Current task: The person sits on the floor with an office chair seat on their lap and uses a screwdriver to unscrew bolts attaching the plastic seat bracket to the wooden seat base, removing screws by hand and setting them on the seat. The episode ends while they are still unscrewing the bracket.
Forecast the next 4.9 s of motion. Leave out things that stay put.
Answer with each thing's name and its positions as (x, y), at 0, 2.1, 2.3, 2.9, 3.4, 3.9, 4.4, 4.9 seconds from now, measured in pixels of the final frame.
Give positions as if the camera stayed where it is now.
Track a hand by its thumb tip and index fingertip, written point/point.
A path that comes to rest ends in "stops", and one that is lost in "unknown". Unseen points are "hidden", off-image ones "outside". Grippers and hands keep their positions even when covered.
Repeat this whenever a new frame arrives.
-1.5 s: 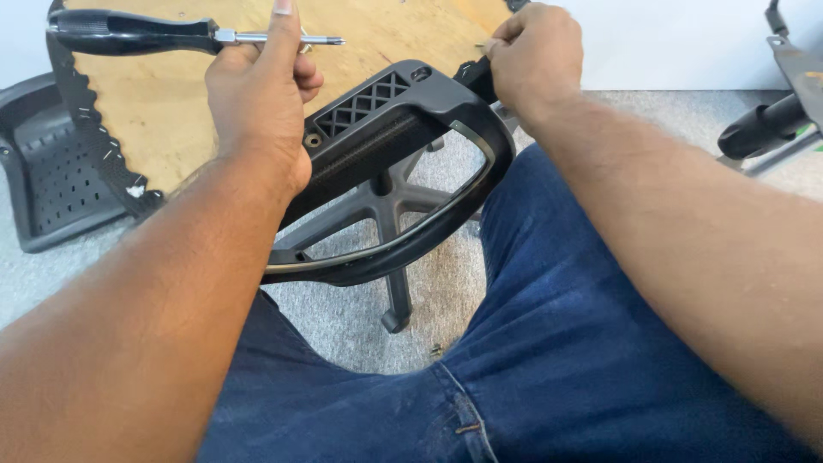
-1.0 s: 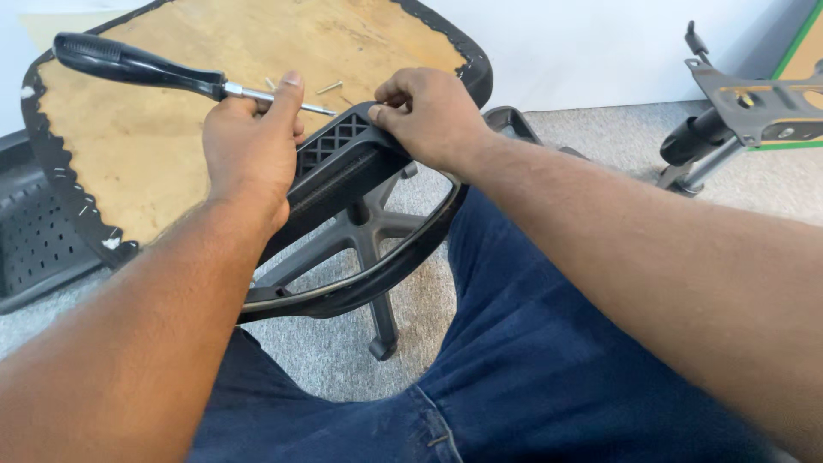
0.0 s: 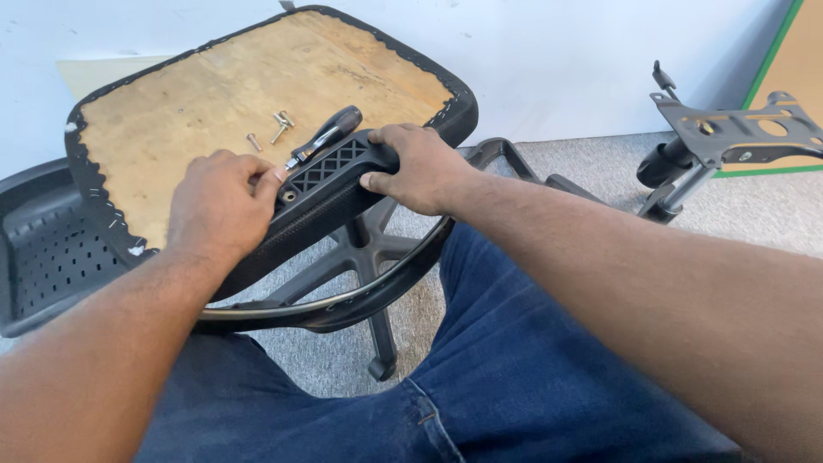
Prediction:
black-handled screwdriver: (312, 147) (273, 163) (273, 163) (273, 163) (281, 152) (225, 126) (273, 160) (389, 114)
chair seat with wooden base: (264, 129) (100, 170) (100, 170) (226, 130) (209, 142) (199, 144) (199, 147) (210, 145)
black plastic armrest bracket: (309, 186) (166, 269) (166, 269) (302, 213) (287, 221) (299, 205) (306, 206) (309, 207)
left hand: (280, 175)/(271, 178) outside outside (239, 285)/(197, 245) (233, 288)/(152, 256) (245, 279)/(177, 270) (260, 280)/(200, 256) (260, 278)/(187, 250)
right hand: (369, 184)/(378, 137) (523, 10)/outside unknown

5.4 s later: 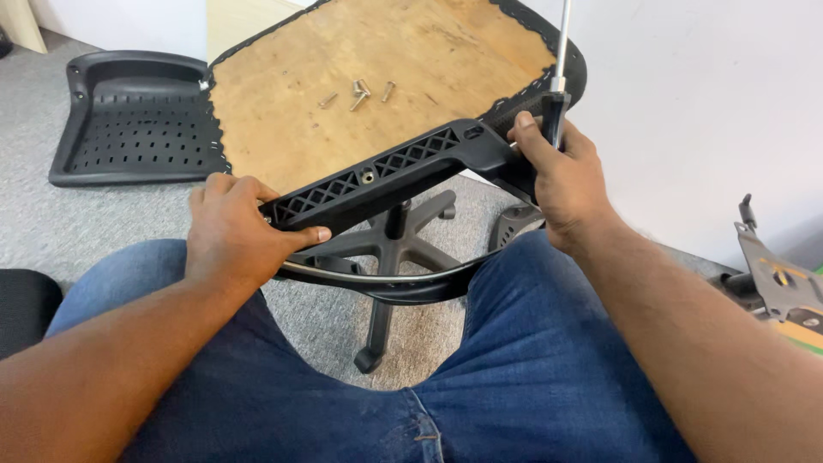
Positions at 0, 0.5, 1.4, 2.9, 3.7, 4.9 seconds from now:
black-handled screwdriver: (556, 103) (546, 134) (540, 138) (238, 90) (226, 79) (261, 88)
chair seat with wooden base: (379, 96) (351, 79) (355, 98) (310, 96) (313, 104) (328, 98)
black plastic armrest bracket: (372, 188) (398, 173) (409, 182) (396, 180) (401, 182) (403, 181)
left hand: (326, 237)/(273, 203) (256, 131)/(267, 142) (277, 150)/(283, 159) (300, 199)/(268, 155) (281, 187)/(266, 154) (322, 201)/(300, 173)
right hand: (524, 119)/(516, 141) (517, 153)/(508, 147) (513, 139)/(511, 135) (339, 40)/(344, 11) (269, 11)/(288, 7) outside

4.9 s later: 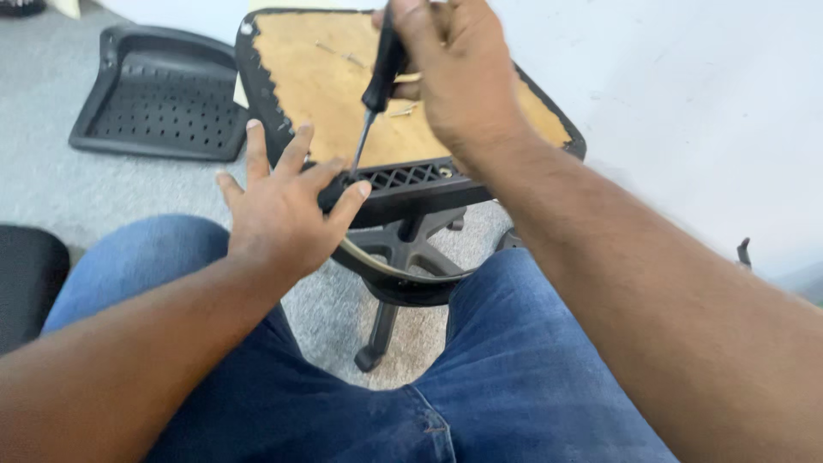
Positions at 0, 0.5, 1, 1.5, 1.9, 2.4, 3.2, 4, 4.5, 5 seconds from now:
black-handled screwdriver: (381, 80) (388, 94) (366, 90) (353, 95) (371, 93) (368, 93) (369, 70) (366, 79) (364, 76) (369, 68)
chair seat with wooden base: (392, 96) (406, 104) (401, 100) (396, 101) (399, 97) (400, 97) (397, 87) (395, 89) (397, 84) (407, 77)
black plastic armrest bracket: (437, 184) (442, 189) (420, 190) (424, 190) (428, 188) (425, 187) (400, 178) (385, 183) (383, 178) (478, 166)
left hand: (358, 194)/(339, 164) (361, 184)/(355, 175) (353, 175)/(358, 168) (351, 175)/(358, 146) (360, 167)/(363, 142) (357, 162)/(371, 152) (358, 156)/(355, 132) (346, 158)/(354, 152) (355, 151)/(348, 143) (363, 159)/(351, 153)
right hand: outside/(389, 3) (381, 47)/(406, 53) (348, 30)/(355, 13) (346, 12)/(334, 21) (361, 7)/(367, 22) (382, 41)/(388, 45) (350, 83)/(363, 74) (342, 103)/(349, 64) (347, 110)/(356, 91) (350, 118)/(354, 115)

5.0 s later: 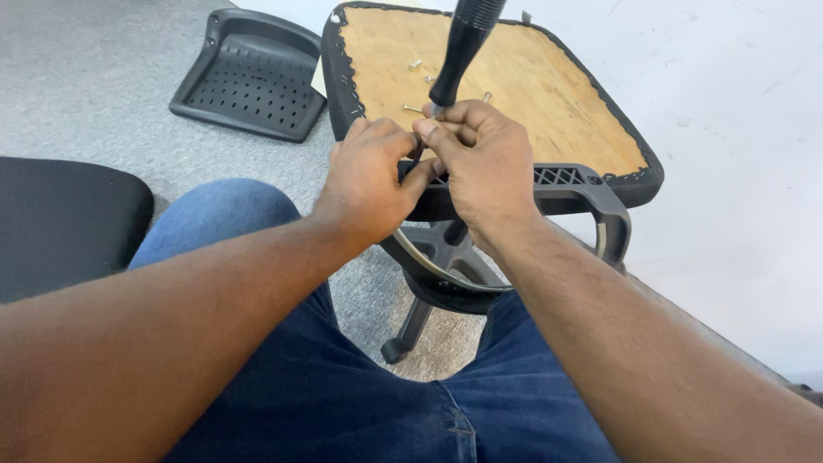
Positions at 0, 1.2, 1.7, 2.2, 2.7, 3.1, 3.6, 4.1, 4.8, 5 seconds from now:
black-handled screwdriver: (449, 81) (417, 84) (444, 85) (452, 94) (445, 88) (441, 99) (419, 91) (447, 85) (444, 91) (436, 83)
chair seat with wooden base: (482, 93) (499, 98) (475, 92) (479, 95) (475, 97) (471, 91) (470, 97) (471, 87) stops
black plastic armrest bracket: (540, 186) (520, 181) (524, 182) (532, 183) (523, 182) (515, 179) (524, 182) (533, 178) (526, 182) (523, 176)
left hand: (427, 166)/(417, 159) (421, 165)/(412, 154) (412, 163)/(408, 156) (421, 161)/(409, 147) (412, 158)/(410, 152) (405, 165)/(409, 157) (407, 169)/(402, 159) (411, 166)/(409, 157) (414, 165)/(406, 161) (409, 160)/(408, 157)
right hand: (424, 127)/(426, 124) (411, 130)/(417, 129) (427, 124)/(417, 119) (422, 125)/(434, 126) (426, 128)/(420, 110) (408, 137)/(403, 111) (404, 134)/(414, 131) (417, 124)/(423, 119) (408, 125)/(423, 126) (417, 123)/(411, 111)

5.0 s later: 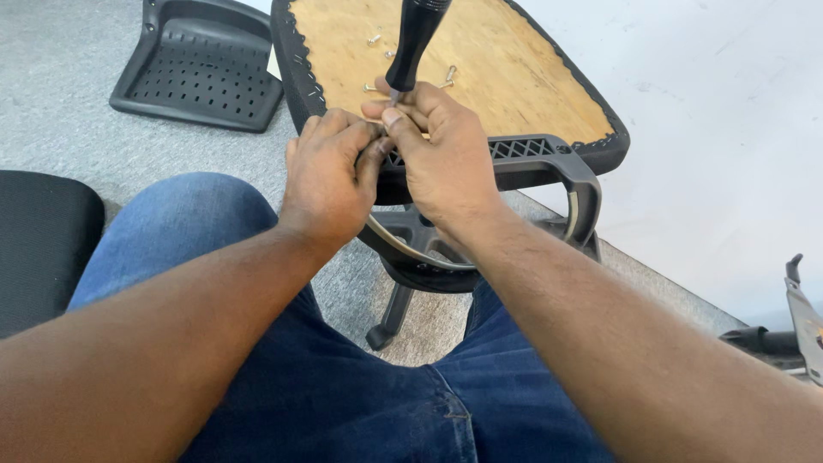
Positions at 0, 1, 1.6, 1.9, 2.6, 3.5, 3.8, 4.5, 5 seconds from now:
black-handled screwdriver: (404, 67) (408, 73) (404, 62) (399, 71) (408, 78) (421, 76) (409, 73) (401, 88) (404, 94)
chair seat with wooden base: (440, 67) (434, 74) (433, 79) (432, 83) (435, 80) (445, 75) (448, 73) (448, 50) (447, 42)
left hand: (381, 149)/(381, 145) (377, 149)/(380, 140) (382, 151)/(381, 139) (376, 153)/(380, 141) (379, 154)/(379, 151) (379, 158)/(382, 152) (387, 153)/(381, 156) (385, 174)/(386, 154) (384, 173)/(383, 164)
right hand: (387, 110)/(380, 97) (392, 118)/(374, 88) (388, 114)/(384, 100) (384, 117)/(372, 103) (387, 118)/(375, 84) (394, 115)/(391, 82) (377, 118)/(390, 116) (397, 132)/(391, 129) (396, 136)/(387, 133)

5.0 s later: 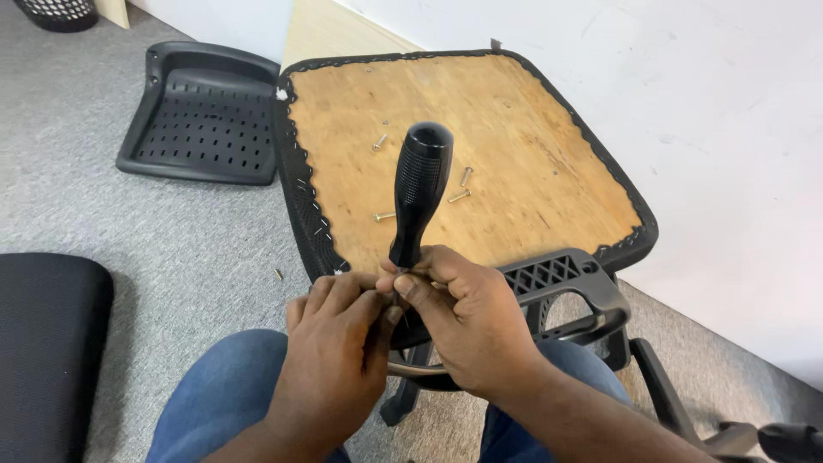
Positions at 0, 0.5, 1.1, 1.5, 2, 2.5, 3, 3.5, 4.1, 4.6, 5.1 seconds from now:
black-handled screwdriver: (409, 231) (418, 237) (410, 254) (413, 261) (425, 297) (440, 264) (393, 252) (420, 249) (422, 261) (411, 263) (366, 249)
chair seat with wooden base: (453, 167) (459, 160) (472, 165) (469, 172) (475, 184) (480, 181) (472, 173) (463, 173) (462, 178) (454, 176) (479, 174)
black plastic armrest bracket: (519, 288) (523, 288) (530, 291) (524, 300) (523, 309) (526, 304) (516, 300) (506, 301) (499, 302) (490, 301) (510, 296)
left hand: (391, 317)/(390, 302) (394, 327)/(388, 306) (395, 324)/(392, 296) (392, 327)/(388, 305) (395, 337)/(397, 319) (399, 325)/(403, 310) (392, 321)/(392, 298) (390, 319)/(376, 301) (377, 322)/(370, 299) (366, 325)/(364, 296) (388, 315)/(386, 281)
right hand: (403, 284)/(392, 273) (394, 294)/(403, 277) (394, 307)/(407, 294) (405, 308)/(394, 286) (391, 329)/(382, 297) (412, 314)/(398, 276) (397, 306)/(417, 291) (401, 307)/(418, 288) (407, 315)/(419, 295) (404, 314)/(417, 293) (391, 305)/(405, 276)

